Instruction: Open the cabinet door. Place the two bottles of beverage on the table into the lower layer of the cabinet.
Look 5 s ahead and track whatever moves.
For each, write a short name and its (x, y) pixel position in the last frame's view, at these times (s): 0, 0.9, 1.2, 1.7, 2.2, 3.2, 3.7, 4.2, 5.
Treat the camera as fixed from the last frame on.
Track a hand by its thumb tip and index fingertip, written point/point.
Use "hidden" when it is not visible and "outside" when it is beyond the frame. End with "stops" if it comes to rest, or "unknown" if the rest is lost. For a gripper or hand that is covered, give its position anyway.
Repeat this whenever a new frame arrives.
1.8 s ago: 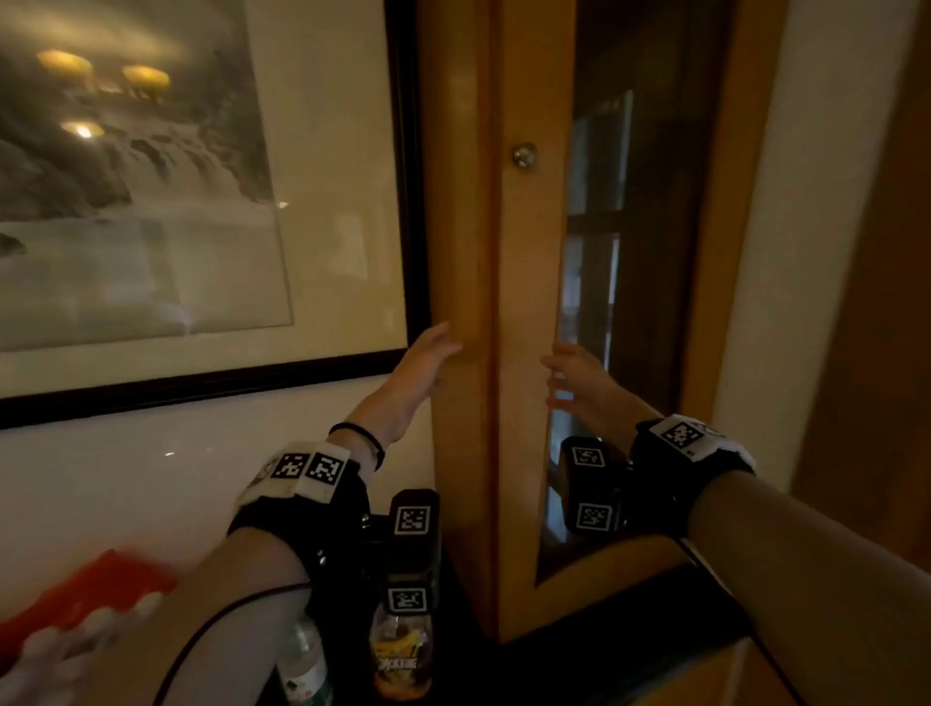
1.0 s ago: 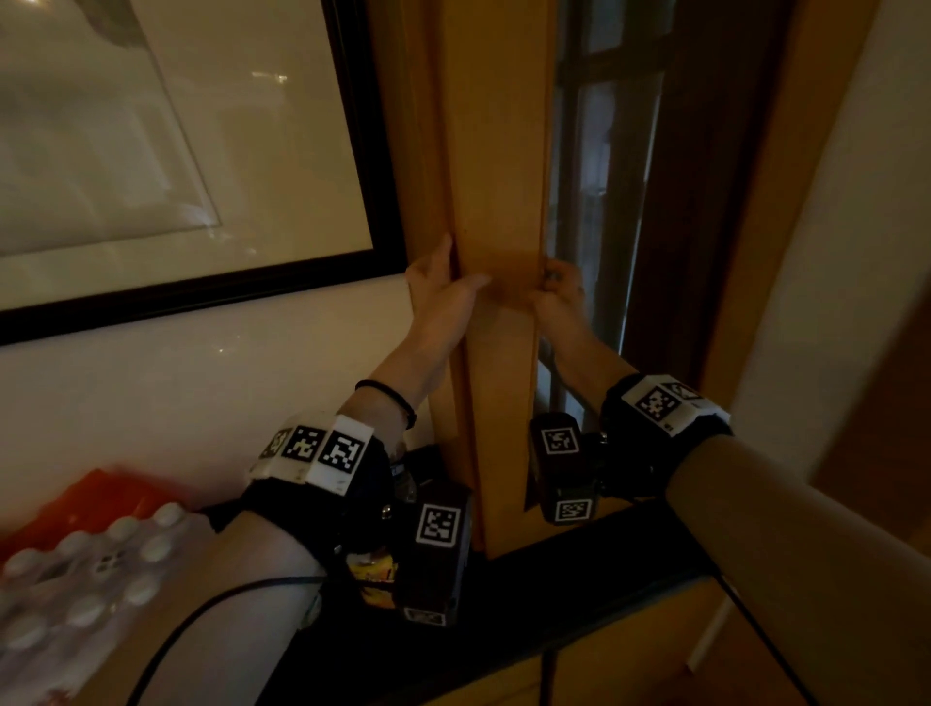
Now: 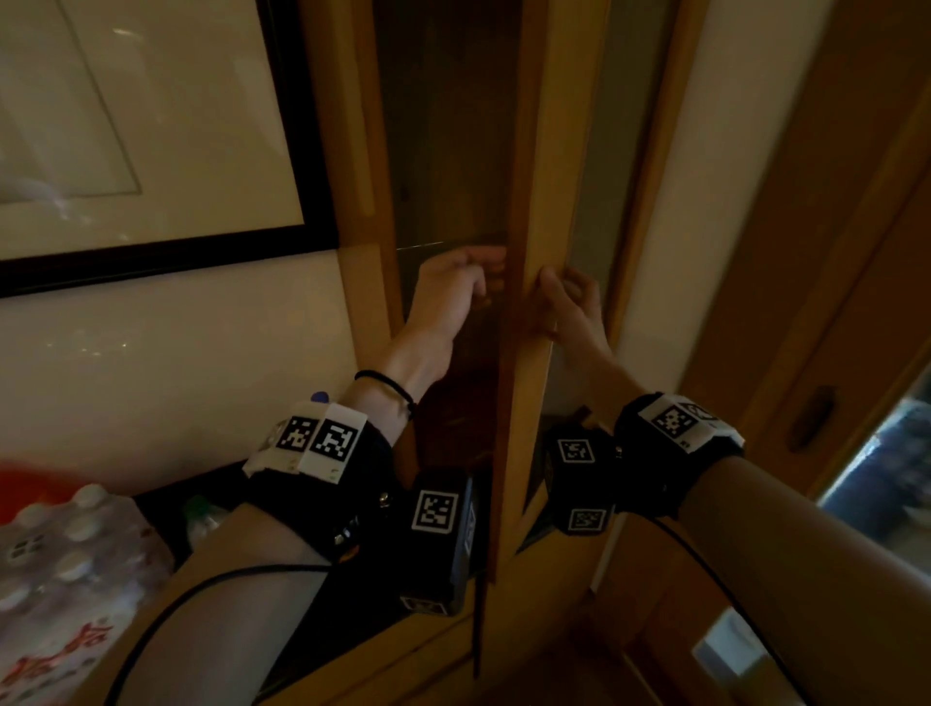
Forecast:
wooden cabinet door with glass panel: (582, 247) (666, 280) (720, 282) (763, 264) (646, 351) stops
green-capped water bottle: (205, 524) (205, 524) (205, 524) (205, 524) (205, 524) (205, 524) (205, 524) (227, 547) (251, 549)
yellow-capped tea bottle: (326, 523) (326, 523) (326, 523) (326, 523) (326, 523) (326, 523) (318, 518) (325, 517) (345, 541)
left hand: (480, 290)/(509, 260) (717, 336)/(759, 299) (869, 342)/(929, 312) outside (869, 338)/(886, 318) (182, 521)/(154, 502) (197, 528)/(194, 489) (215, 504)/(210, 501) (272, 506)/(256, 507)
right hand: (535, 265)/(556, 271) (782, 298)/(708, 289) (815, 333)/(800, 294) outside (901, 367)/(920, 315) (309, 523)/(322, 497) (305, 489)/(309, 461) (307, 490)/(320, 486) (322, 504)/(353, 491)

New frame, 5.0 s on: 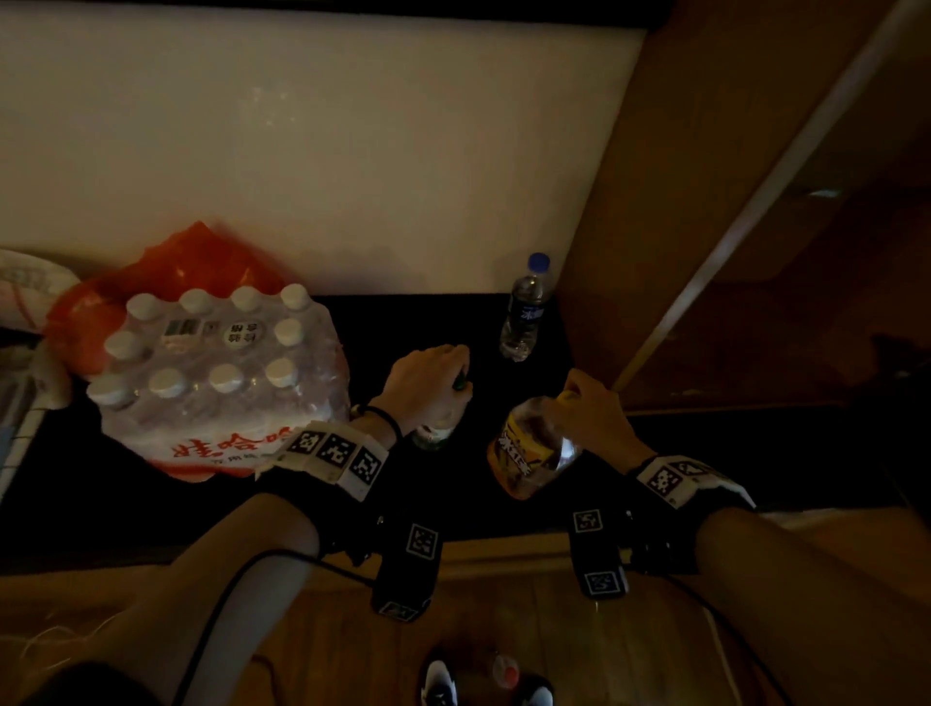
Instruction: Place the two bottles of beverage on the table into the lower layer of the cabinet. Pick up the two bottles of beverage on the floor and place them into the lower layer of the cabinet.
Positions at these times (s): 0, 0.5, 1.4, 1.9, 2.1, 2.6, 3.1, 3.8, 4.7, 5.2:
green-capped water bottle: (441, 416) (668, 462) (682, 335) (673, 332) (676, 333) (671, 316) stops
yellow-capped tea bottle: (534, 444) (731, 462) (807, 330) (809, 319) stops
blue-capped water bottle: (525, 309) (525, 309) (525, 309) (525, 309) (525, 309) (525, 309) (530, 299) (520, 334) (519, 550) outside
left hand: (475, 381)/(459, 376) (721, 421)/(699, 411) (716, 279)/(708, 289) (694, 279)/(692, 275) (698, 276)/(687, 272) (748, 345)/(733, 309) (577, 316)/(582, 291) (547, 309)/(531, 290) (561, 560)/(547, 552) outside
right hand: (530, 401)/(570, 402) (745, 411)/(776, 410) (839, 291)/(846, 297) (842, 279)/(834, 282) (831, 300)/(835, 291) (761, 383)/(743, 391) (643, 444)/(628, 448) (656, 515)/(643, 514) (589, 647)/(583, 645) outside/(559, 699)

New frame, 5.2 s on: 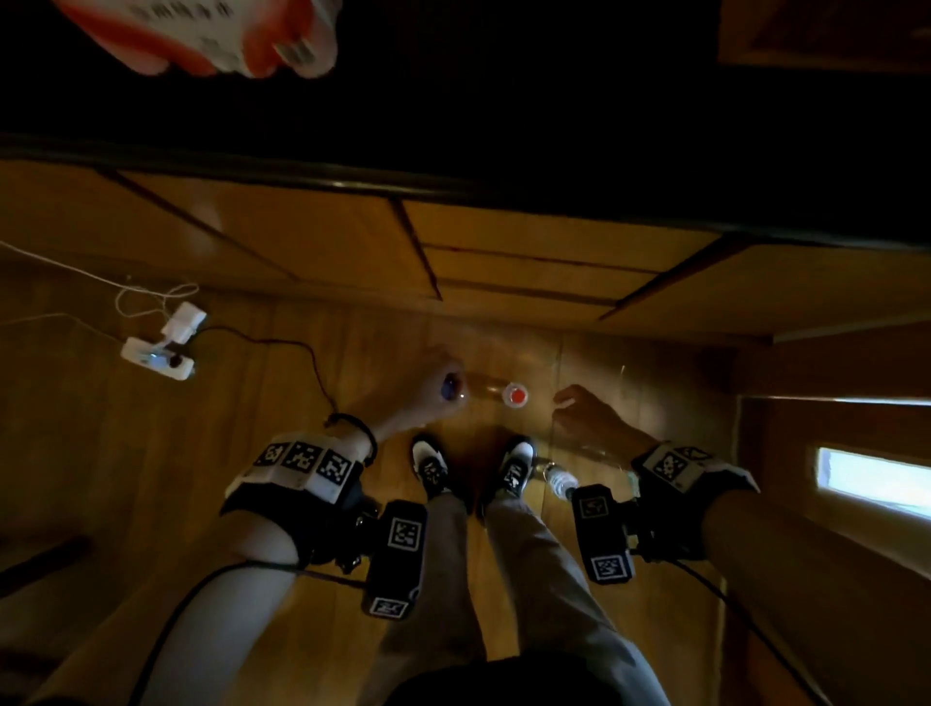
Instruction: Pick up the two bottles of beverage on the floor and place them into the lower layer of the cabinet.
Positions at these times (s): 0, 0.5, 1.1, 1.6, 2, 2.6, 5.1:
blue-capped water bottle: (455, 387) (427, 406) (419, 403) (436, 419) (507, 383) (667, 261) outside
red-capped water bottle: (515, 395) (515, 395) (504, 397) (522, 410) (578, 432) outside outside
left hand: (467, 398)/(459, 395) (429, 413)/(432, 400) (425, 406)/(423, 405) (447, 415)/(438, 414) (519, 414)/(517, 404) (855, 257)/(830, 243) outside
right hand: (554, 416)/(554, 402) (519, 418)/(530, 398) (506, 392)/(521, 385) (526, 403)/(537, 394) (577, 422)/(602, 406) (921, 282)/outside outside

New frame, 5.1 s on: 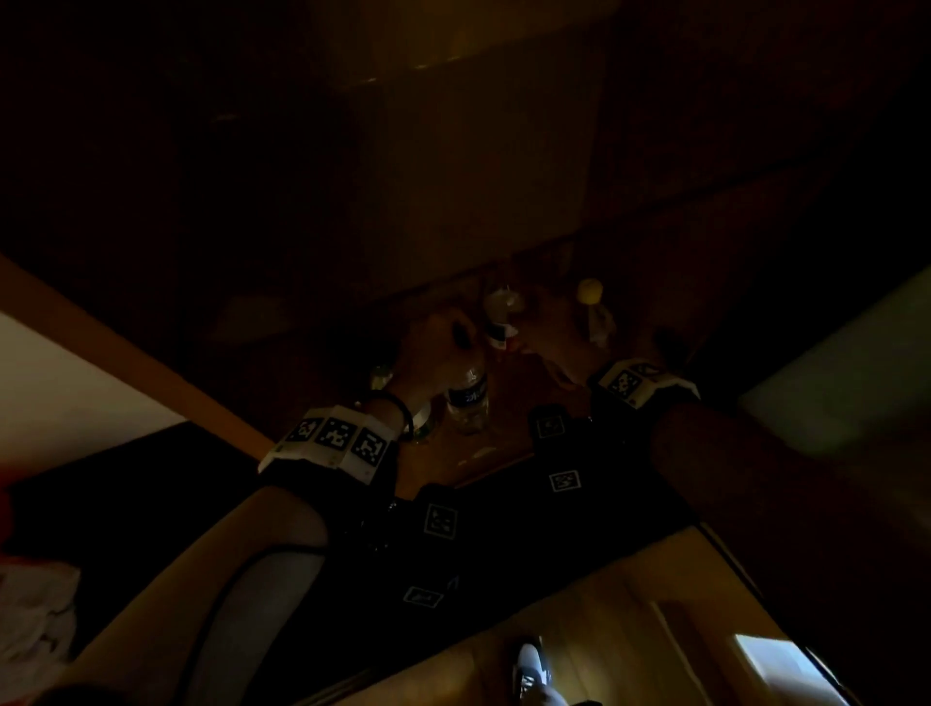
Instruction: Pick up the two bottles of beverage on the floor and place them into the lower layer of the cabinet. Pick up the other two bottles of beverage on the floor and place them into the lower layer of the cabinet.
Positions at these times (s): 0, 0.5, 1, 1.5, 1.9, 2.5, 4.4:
left hand: (490, 348)/(486, 341) (445, 533)/(460, 527) outside outside outside outside outside
right hand: (506, 318)/(515, 297) (538, 566)/(547, 582) outside outside outside outside outside

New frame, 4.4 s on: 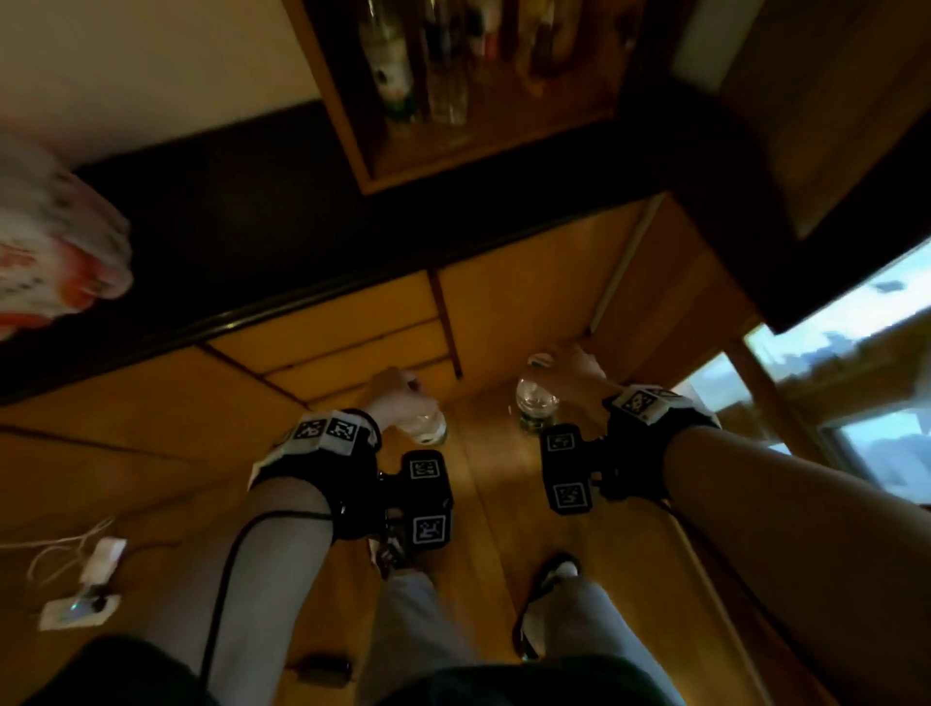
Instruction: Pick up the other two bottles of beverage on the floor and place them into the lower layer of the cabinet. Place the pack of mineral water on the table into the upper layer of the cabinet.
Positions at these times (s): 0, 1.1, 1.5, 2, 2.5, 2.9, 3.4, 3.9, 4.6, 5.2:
green-capped water bottle: (422, 418) (401, 106) (399, 102) (373, 99) (363, 92) (365, 92) (358, 88) stops
clear bottle with white and green cap: (535, 396) (550, 105) (536, 75) (500, 44) (481, 45) stops
shrink-wrapped pack of mineral water: (55, 240) (55, 240) (55, 240) (55, 240) (55, 240) (55, 240) (55, 240) (55, 240) (8, 241) (49, 247)
left hand: (437, 406)/(426, 400) (415, 40)/(394, 54) (407, 40)/(394, 49) (376, 35)/(365, 45) (361, 28)/(355, 42) (364, 29)/(351, 14) (363, 31)/(368, 21) (119, 190)/(149, 196) outside outside
right hand: (519, 367)/(526, 364) (532, 48)/(543, 61) (511, 17)/(526, 35) (483, 12)/(505, 7) outside/(476, 19) (475, 1)/outside (469, 34)/(476, 40) (254, 184)/(263, 202) outside outside

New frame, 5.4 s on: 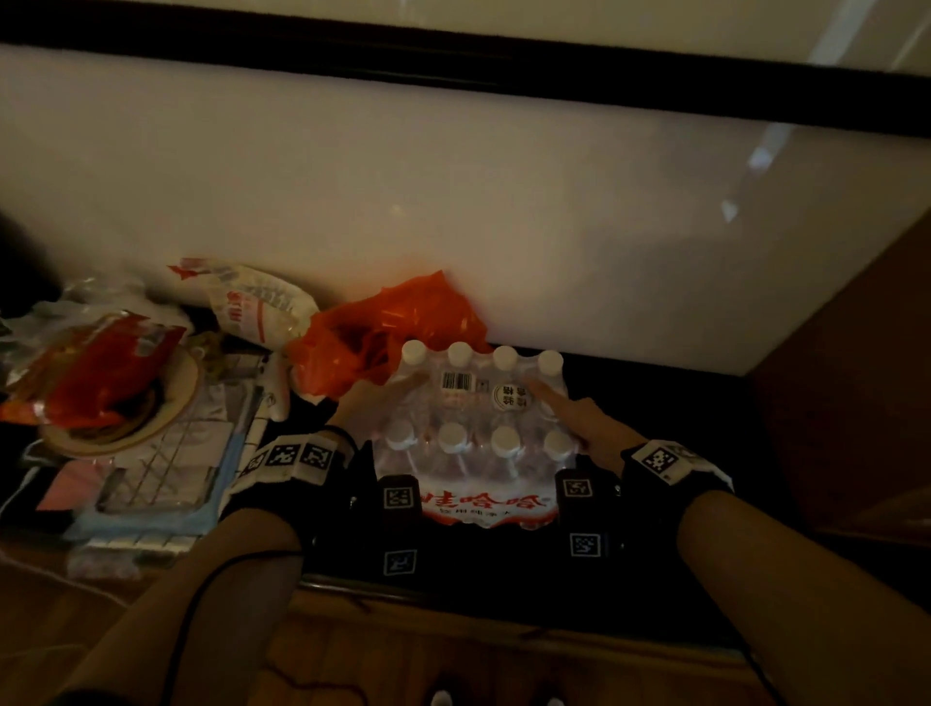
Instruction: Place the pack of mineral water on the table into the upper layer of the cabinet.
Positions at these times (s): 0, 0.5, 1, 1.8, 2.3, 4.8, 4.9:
shrink-wrapped pack of mineral water: (474, 432) (482, 445) (505, 490) outside outside outside outside
left hand: (435, 368)/(410, 404) (448, 384)/(424, 415) (509, 452)/(462, 467) outside outside outside outside
right hand: (521, 379)/(545, 401) (534, 397)/(551, 429) (611, 470)/(617, 478) outside outside outside outside

